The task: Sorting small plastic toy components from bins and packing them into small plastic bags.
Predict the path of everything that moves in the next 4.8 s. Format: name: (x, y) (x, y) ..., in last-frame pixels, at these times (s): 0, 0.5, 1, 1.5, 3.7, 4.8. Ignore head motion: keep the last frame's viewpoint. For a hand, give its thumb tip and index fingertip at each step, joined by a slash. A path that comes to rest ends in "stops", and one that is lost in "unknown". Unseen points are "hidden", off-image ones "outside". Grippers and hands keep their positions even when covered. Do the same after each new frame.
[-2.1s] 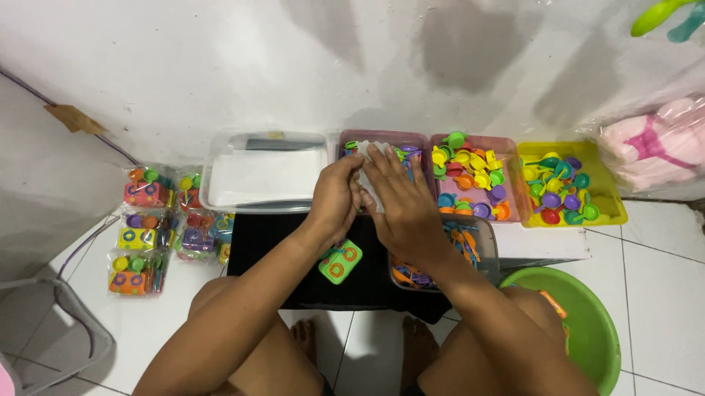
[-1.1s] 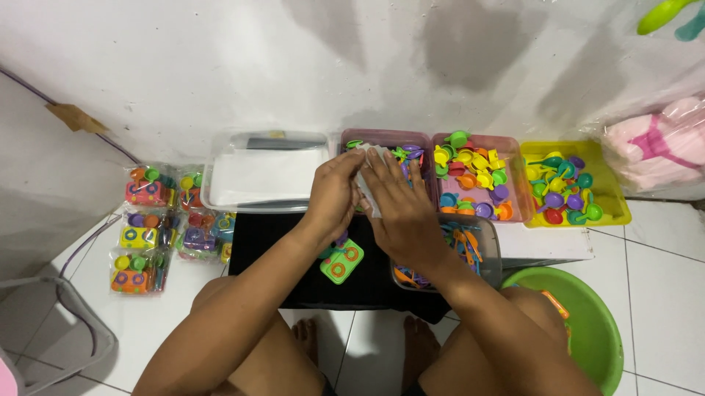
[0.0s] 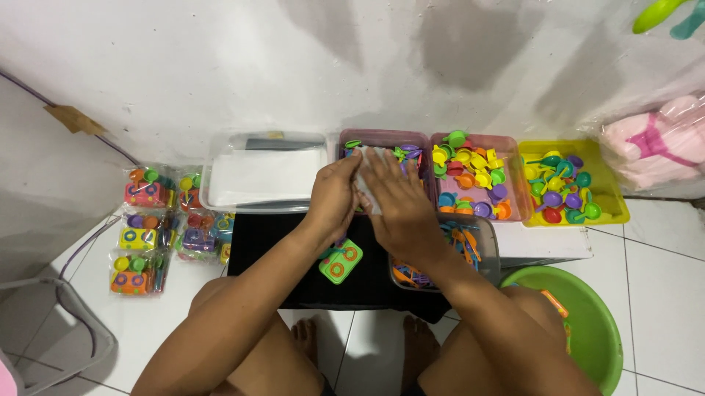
purple and grey cloth: (369, 179) (377, 172) (391, 212) (445, 176) (454, 169) (487, 161)
pair of small yellow toy pieces: hidden (364, 162) (340, 159) hidden (309, 243) (309, 243)
left hand: (354, 156)/(369, 161) (352, 156)/(361, 149) (329, 153)/(334, 137) (322, 226)/(323, 222) outside (356, 203)/(356, 194)
right hand: (363, 196)/(359, 164) (373, 188)/(370, 153) (414, 190)/(409, 166) (501, 135)/(477, 139) (509, 137)/(480, 128) (544, 139)/(518, 133)

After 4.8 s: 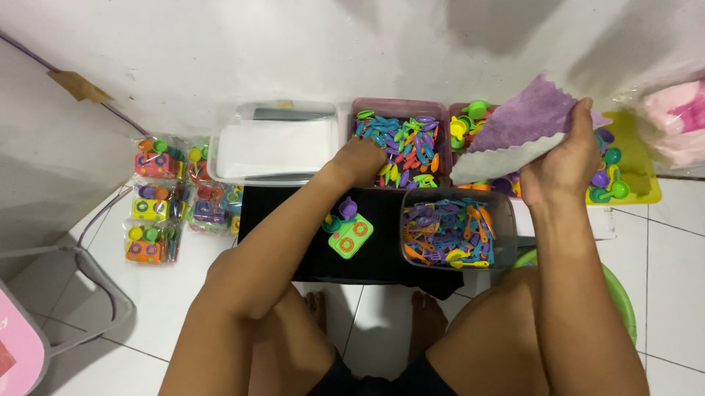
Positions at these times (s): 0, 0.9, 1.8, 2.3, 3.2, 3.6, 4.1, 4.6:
purple and grey cloth: (520, 132) (519, 132) (518, 134) (519, 135) (516, 133) (477, 145) (385, 126) (370, 127)
pair of small green toy pieces: hidden hidden hidden hidden (387, 99) (402, 121) (380, 142) hidden
left hand: (371, 178)/(372, 168) (398, 149)/(402, 142) (401, 154)/(395, 151) (403, 141)/(403, 136) (385, 94)/(387, 89) (393, 121)/(393, 106) (375, 126)/(384, 118) (350, 105)/(362, 116)
right hand: (590, 106)/(559, 100) (591, 105)/(556, 98) (591, 106)/(557, 100) (594, 104)/(563, 99) (591, 104)/(552, 99) (546, 97)/(524, 109) (380, 156)/(380, 119) (356, 167)/(349, 131)

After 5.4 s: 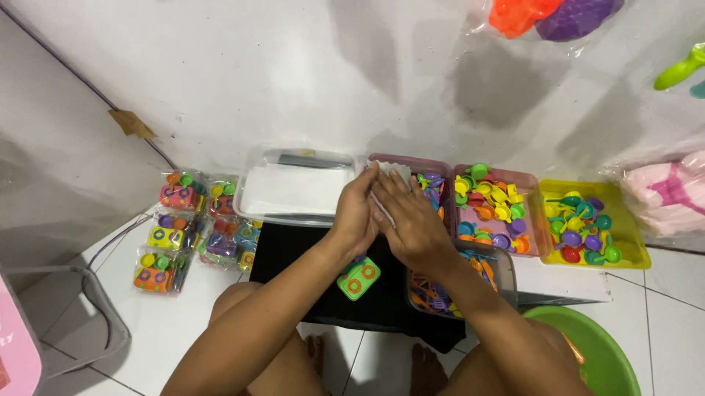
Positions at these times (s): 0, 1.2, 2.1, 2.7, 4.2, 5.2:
purple and grey cloth: (383, 185) (391, 192) (393, 188) (389, 187) (394, 199) (539, 202)
left hand: (371, 164)/(388, 166) (370, 159)/(386, 162) (369, 160)/(392, 171) (364, 161)/(384, 167) (368, 160)/(384, 164) (336, 258)/(337, 258)
right hand: (371, 213)/(368, 181) (385, 218)/(380, 183) (381, 218)/(376, 194) (380, 220)/(377, 190) (398, 220)/(387, 192) (607, 198)/(580, 180)

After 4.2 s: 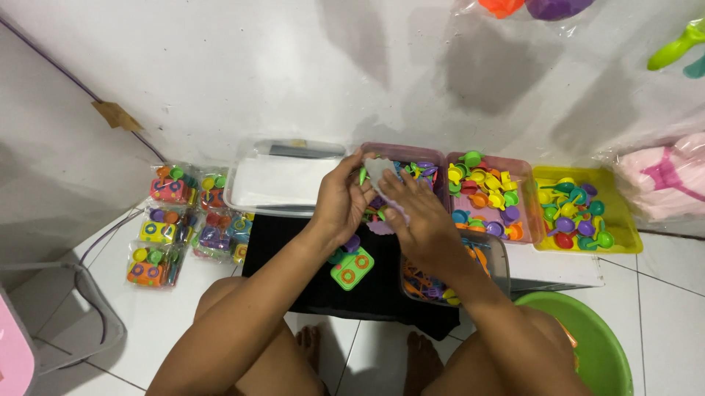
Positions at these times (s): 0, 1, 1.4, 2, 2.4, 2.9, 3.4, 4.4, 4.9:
purple and grey cloth: (383, 187) (531, 187) (524, 192) (509, 191) (508, 191) (513, 190) (486, 194) (518, 188) (522, 188)
pair of small green toy pieces: (362, 175) hidden hidden (338, 249) stops
purple toy utensils: hidden hidden hidden (444, 255) (442, 251) (439, 217) (408, 176) hidden hidden
left hand: (357, 147)/(373, 152) (329, 248)/(330, 248) (407, 243)/(405, 238) (430, 249)/(429, 254) (431, 252)/(441, 248) (428, 218)/(428, 215) (397, 175)/(400, 169) (455, 265)/(457, 265) (462, 256)/(462, 256)
right hand: (388, 209)/(377, 180) (599, 181)/(571, 164) (595, 181)/(567, 165) (579, 176)/(559, 166) (583, 177)/(555, 168) (594, 181)/(560, 165) (563, 176)/(535, 165) (595, 175)/(559, 164) (601, 177)/(564, 170)

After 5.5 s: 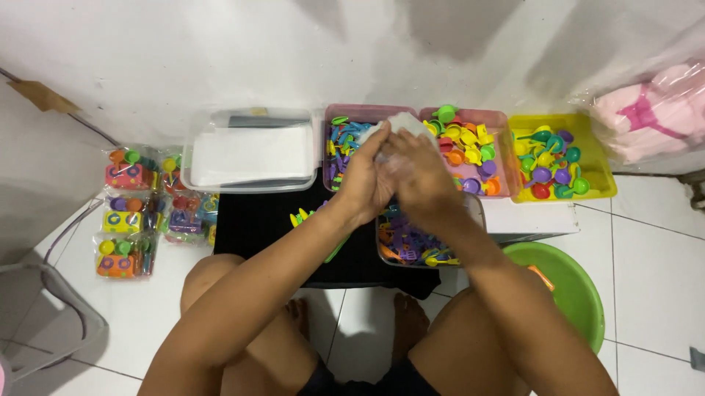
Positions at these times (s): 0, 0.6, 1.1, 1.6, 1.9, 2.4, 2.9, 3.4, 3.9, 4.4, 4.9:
purple and grey cloth: (399, 134) (388, 152) (392, 173) (396, 174) (397, 177) (397, 180) (397, 172) (404, 159) (415, 141) (409, 154) (403, 161)
blue toy utensils: (407, 173) (366, 139) (375, 147) (377, 146) (379, 146) (381, 150) (387, 149) (384, 148) (383, 149) (380, 155) (378, 156)
left hand: (384, 122)/(399, 134) (362, 129)/(377, 120) (368, 140)/(388, 130) (379, 149)/(382, 138) (384, 154)/(385, 146) (382, 153)/(380, 143) (376, 148)/(375, 140) (383, 149)/(380, 144) (377, 140)/(376, 139) (377, 139)/(379, 146) (376, 138)/(376, 135)
right hand: (400, 162)/(386, 141) (394, 146)/(401, 126) (395, 150)/(406, 134) (409, 149)/(407, 142) (404, 152)/(412, 135) (402, 158)/(409, 140) (408, 149)/(409, 137) (413, 141)/(413, 133) (453, 115)/(438, 119) (442, 123)/(430, 127) (424, 138)/(415, 135)

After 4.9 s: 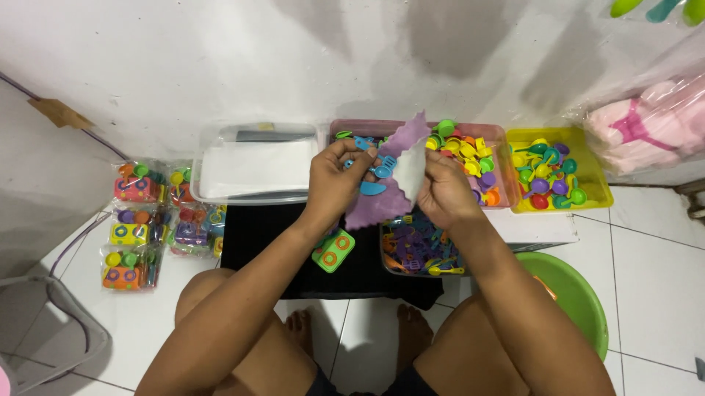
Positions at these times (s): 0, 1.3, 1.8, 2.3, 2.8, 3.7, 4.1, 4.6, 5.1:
purple and grey cloth: (400, 174) (398, 182) (423, 161) (387, 169) (400, 177) (385, 170) (385, 174) (400, 156) (403, 154)
blue toy utensils: (376, 168) (376, 178) (374, 167) (366, 174) (380, 165) (366, 151) (371, 152) (386, 135) (381, 150)
left hand: (374, 152)/(374, 149) (381, 160)/(376, 163) (362, 148)/(365, 150) (367, 156)/(374, 149) (383, 167)/(382, 158) (362, 158)/(363, 150) (368, 157)/(370, 147) (388, 174)/(381, 161) (387, 179)/(383, 173)
right hand: (419, 151)/(410, 148) (394, 165)/(398, 154) (436, 136)/(437, 133) (380, 170)/(396, 144) (412, 166)/(410, 153) (386, 163)/(393, 165) (380, 168)/(390, 156) (397, 156)/(412, 145) (396, 153)/(400, 152)

